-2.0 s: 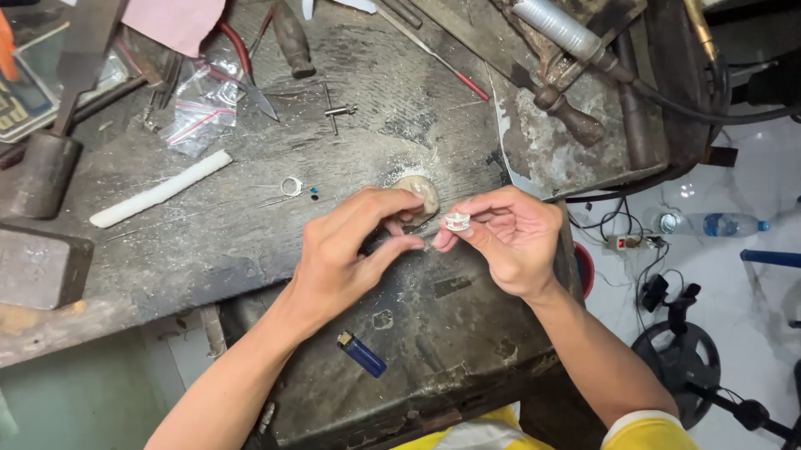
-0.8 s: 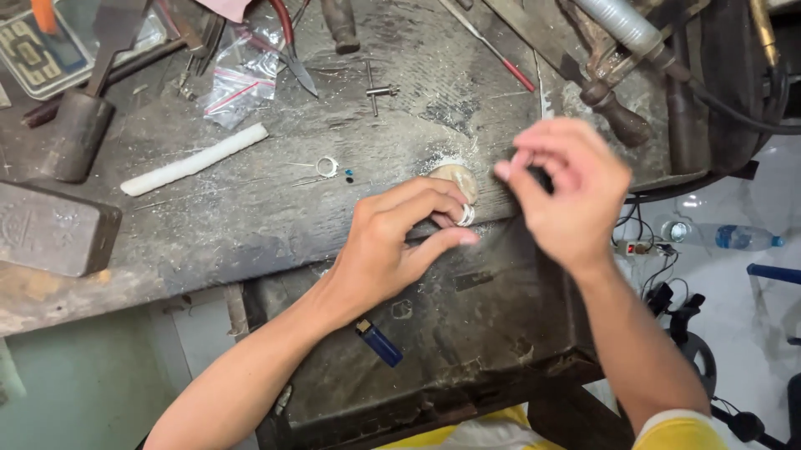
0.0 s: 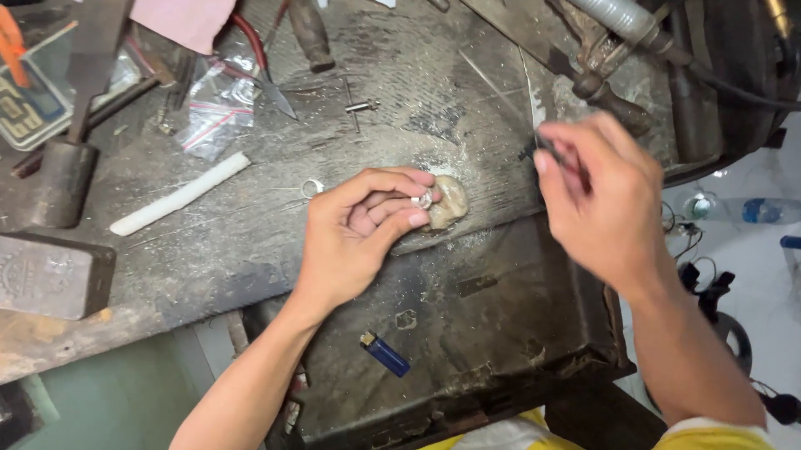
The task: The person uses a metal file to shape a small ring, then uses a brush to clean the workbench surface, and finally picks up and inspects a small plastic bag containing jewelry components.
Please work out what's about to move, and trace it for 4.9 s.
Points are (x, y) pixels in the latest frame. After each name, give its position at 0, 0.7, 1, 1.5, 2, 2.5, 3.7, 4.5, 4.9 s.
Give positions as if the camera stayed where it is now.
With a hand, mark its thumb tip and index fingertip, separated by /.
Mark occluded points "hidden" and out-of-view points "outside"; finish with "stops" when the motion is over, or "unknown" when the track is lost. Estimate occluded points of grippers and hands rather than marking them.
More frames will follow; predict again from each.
wide silver ring: (424, 199) (467, 195) (472, 194) (472, 191) (475, 199) (472, 200) (475, 197) stops
red-handled metal file: (516, 115) (524, 250) (507, 225) (466, 187) (488, 215) (510, 235) (477, 197) stops
left hand: (425, 218)/(420, 196) (469, 205)/(462, 152) (474, 207)/(456, 147) (472, 202)/(455, 155) (476, 211)/(461, 163) (475, 211)/(458, 163) (477, 210)/(457, 174) stops
right hand: (541, 155)/(540, 133) (550, 270)/(537, 259) (527, 247)/(517, 234) (489, 217)/(482, 202) (510, 247)/(502, 230) (530, 257)/(525, 246) (499, 214)/(501, 204) (490, 216)/(492, 201) (490, 218)/(493, 204)

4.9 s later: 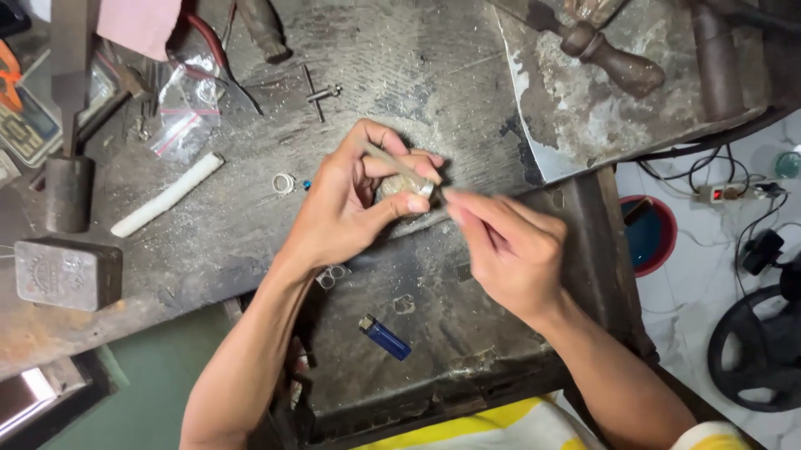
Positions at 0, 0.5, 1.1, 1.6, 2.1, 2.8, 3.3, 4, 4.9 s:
red-handled metal file: (428, 185) (484, 235) (482, 235) (469, 233) (445, 222) (417, 176) (461, 228) (424, 185) (445, 212)
left hand: (430, 201)/(406, 162) (433, 194)/(426, 189) (439, 208)/(442, 197) (424, 197)/(431, 188) (420, 191)/(395, 132) (425, 189)/(405, 146) (425, 187)/(404, 151) (417, 186)/(401, 149) (416, 189)/(398, 149)
right hand: (453, 206)/(453, 191) (522, 264)/(511, 249) (517, 258)/(505, 247) (504, 260)/(492, 246) (473, 259)/(464, 239) (451, 209)/(445, 193) (487, 258)/(479, 243) (455, 218)/(446, 203) (478, 242)/(470, 235)

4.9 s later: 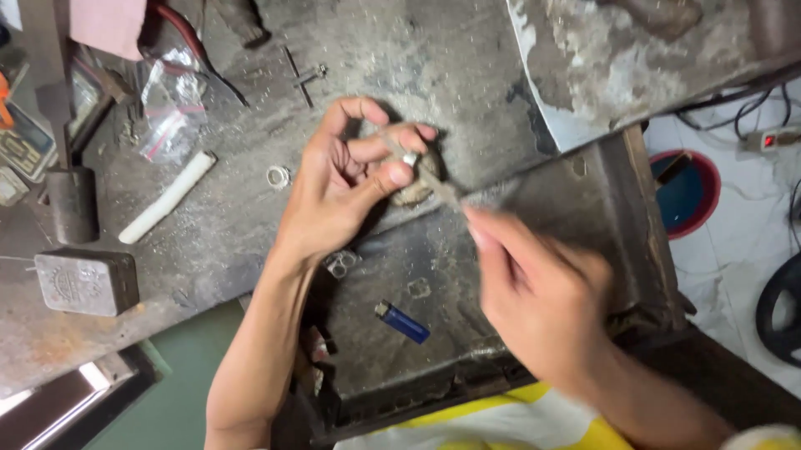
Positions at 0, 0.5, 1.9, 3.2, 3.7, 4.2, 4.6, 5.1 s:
red-handled metal file: (444, 193) (404, 148) (402, 145) (450, 205) (454, 208) (408, 155) (407, 153) (467, 222)
right hand: (483, 222)/(473, 216) (451, 182)/(433, 164) (448, 170)/(437, 155) (482, 240)/(469, 221) (487, 246)/(475, 222) (454, 205)/(441, 183) (452, 202)/(439, 181) (505, 260)/(492, 243)

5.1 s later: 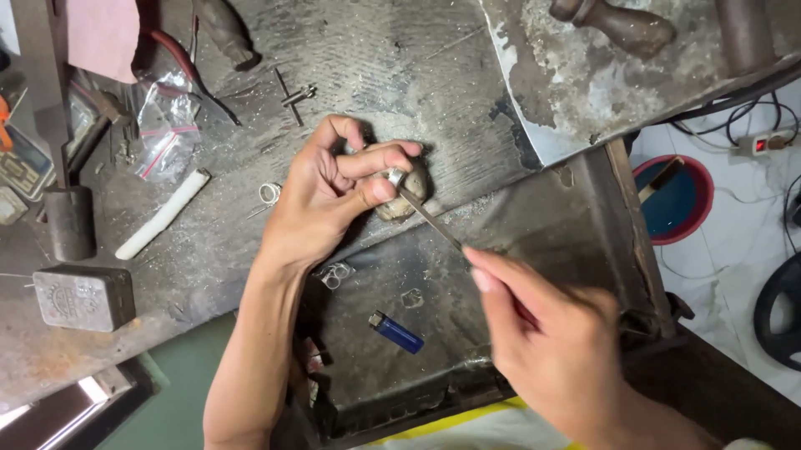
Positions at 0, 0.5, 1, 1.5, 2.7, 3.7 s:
wide silver ring: (396, 177) (390, 172) (393, 177) (392, 176) (394, 175) (328, 216)
red-handled metal file: (446, 235) (388, 169) (442, 246) (395, 187) (430, 222) (507, 115)
left hand: (392, 187)/(365, 154) (393, 187)/(366, 147) (390, 187)/(360, 157) (392, 187)/(353, 159) (392, 186)/(355, 164) (339, 252)/(332, 223)
right hand: (483, 272)/(469, 256) (425, 206)/(412, 188) (478, 285)/(454, 259) (429, 239)/(416, 213) (453, 262)/(445, 240) (538, 143)/(528, 116)

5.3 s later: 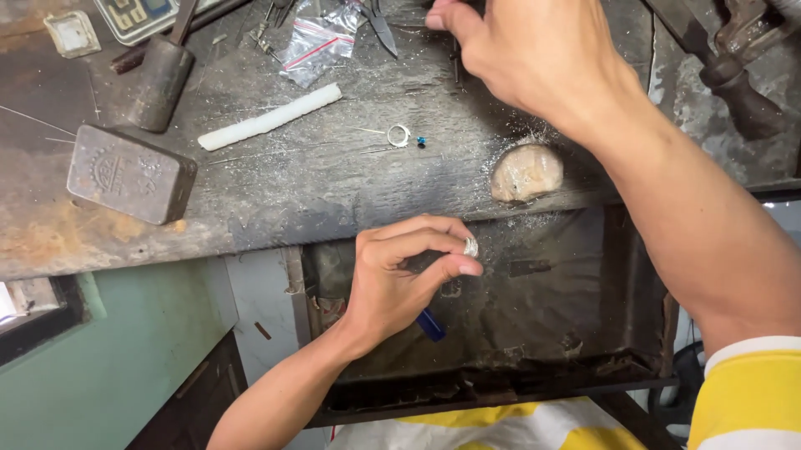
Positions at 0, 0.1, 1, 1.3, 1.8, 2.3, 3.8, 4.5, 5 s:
wide silver ring: (471, 247) (468, 250) (453, 243) (449, 185) (440, 180) stops
left hand: (481, 263)/(469, 263) (479, 262)/(470, 262) (474, 267)/(460, 258) (468, 210)/(474, 192) (497, 333)/(516, 324) (457, 295)/(489, 279) (422, 255)/(422, 237) (307, 314)/(339, 310) (315, 326)/(350, 318)

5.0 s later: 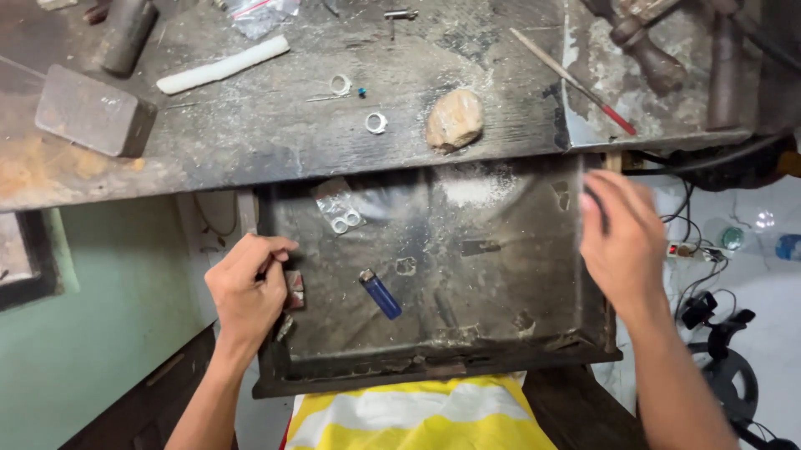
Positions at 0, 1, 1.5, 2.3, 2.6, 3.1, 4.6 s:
red-handled metal file: (573, 82) (573, 82) (571, 82) outside outside stops
yellow-handled paintbrush: hidden (564, 200) (653, 125) outside (529, 21) outside outside
T-shaped metal chuck key: (397, 15) (397, 15) (397, 15) (397, 15) hidden hidden (272, 10)
left hand: (260, 262)/(293, 254) (388, 67)/(414, 43) (574, 42)/(542, 64) unknown
right hand: (590, 202)/(591, 173) (576, 211)/(583, 190) (690, 124)/(682, 105) outside (573, 29)/(526, 3) outside outside

